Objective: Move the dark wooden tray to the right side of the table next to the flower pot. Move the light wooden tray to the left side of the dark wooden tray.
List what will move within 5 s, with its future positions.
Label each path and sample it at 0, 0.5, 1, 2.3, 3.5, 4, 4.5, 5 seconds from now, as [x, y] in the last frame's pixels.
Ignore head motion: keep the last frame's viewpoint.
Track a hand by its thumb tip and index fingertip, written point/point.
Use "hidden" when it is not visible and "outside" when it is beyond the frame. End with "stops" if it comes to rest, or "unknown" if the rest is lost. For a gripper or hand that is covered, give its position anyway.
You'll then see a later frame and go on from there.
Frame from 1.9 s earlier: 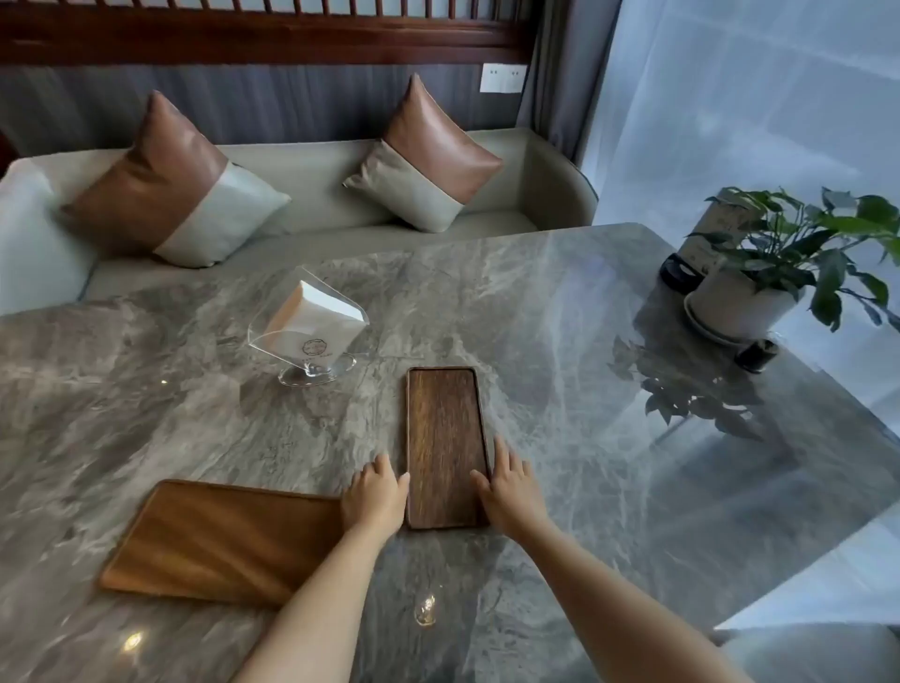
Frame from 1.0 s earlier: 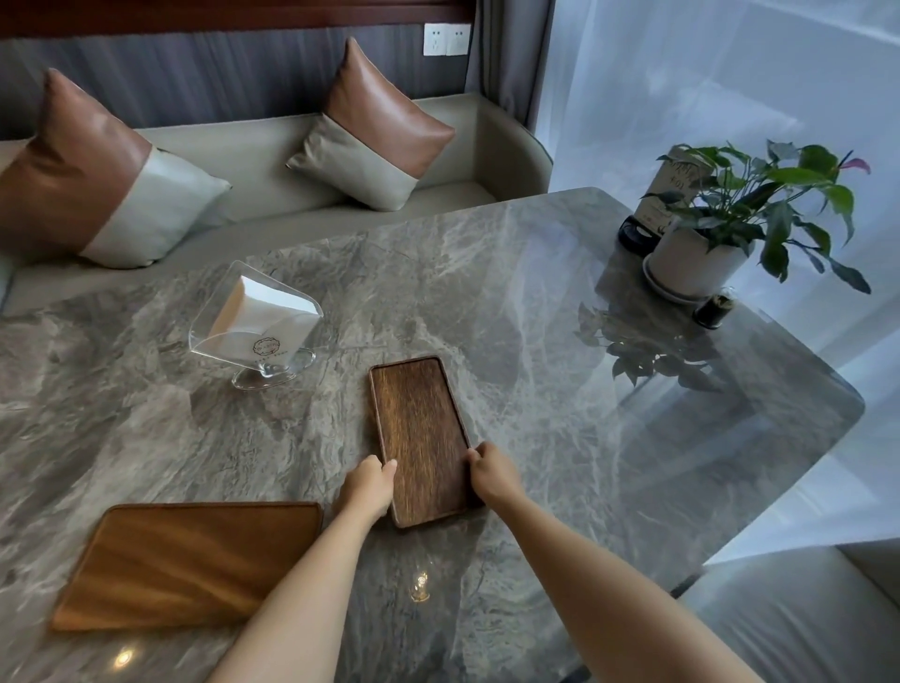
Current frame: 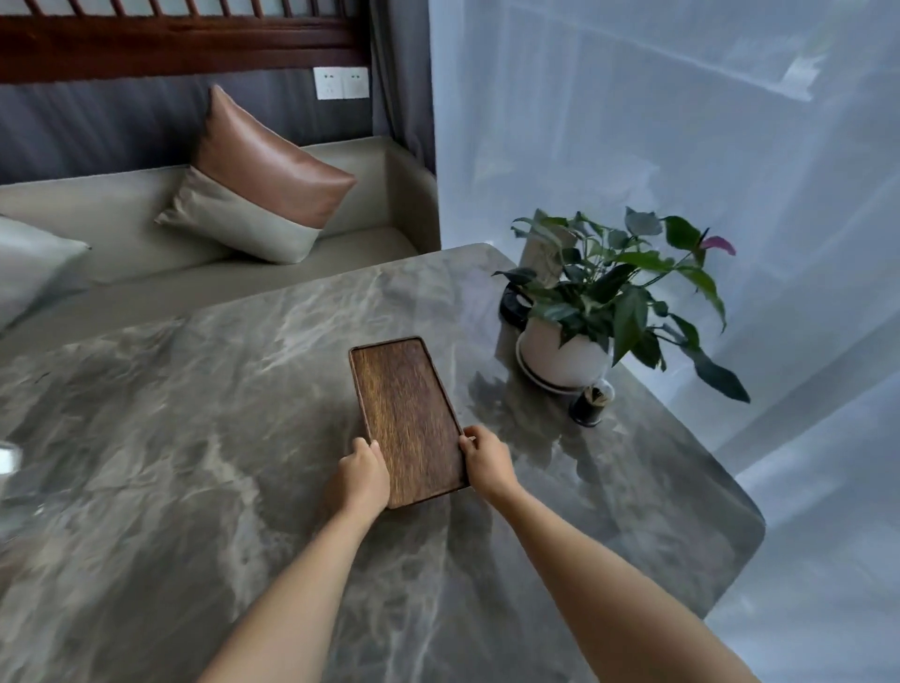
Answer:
dark wooden tray: [409, 420] [487, 398] [495, 399] [505, 395] stops
light wooden tray: outside outside outside outside outside outside outside [305, 511]
left hand: [369, 438]/[364, 462] [466, 412]/[455, 428] [477, 416]/[462, 426] [318, 430]/[280, 407] outside outside outside [235, 531]/[235, 553]
right hand: [463, 434]/[458, 438] [540, 409]/[534, 409] [550, 408]/[548, 410] [408, 399]/[432, 354] outside outside outside [350, 497]/[360, 515]

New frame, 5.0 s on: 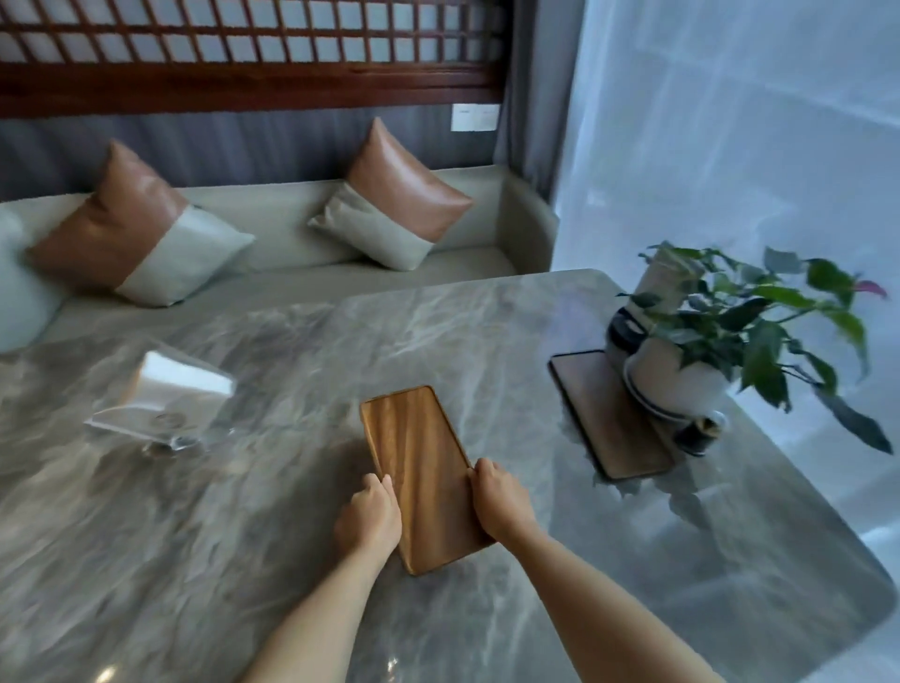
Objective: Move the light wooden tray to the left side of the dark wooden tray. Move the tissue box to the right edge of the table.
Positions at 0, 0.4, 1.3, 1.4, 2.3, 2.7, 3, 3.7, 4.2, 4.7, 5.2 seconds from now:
light wooden tray: [425, 476] [529, 444] [546, 427] stops
clear acrylic tissue holder: [166, 401] [166, 401] [166, 401] [166, 401] [166, 401] [166, 401] [166, 401] [166, 401] [174, 403] [317, 366] [654, 394]
left hand: [381, 474]/[374, 494] [493, 436]/[483, 453] [506, 421]/[494, 435] [505, 420]/[492, 435] [504, 412]/[489, 419] [427, 386]/[408, 347] [255, 360]/[226, 304] [130, 428]/[69, 362] [139, 429]/[127, 389] [280, 390]/[276, 342] [610, 396]/[608, 355]
right hand: [472, 467]/[480, 485] [572, 445]/[572, 455] [584, 431]/[576, 428] [585, 431]/[578, 427] [586, 423]/[583, 414] [496, 379]/[517, 342] [332, 357]/[359, 304] [179, 412]/[208, 341] [197, 411]/[217, 361] [337, 382]/[365, 337] [682, 419]/[721, 376]

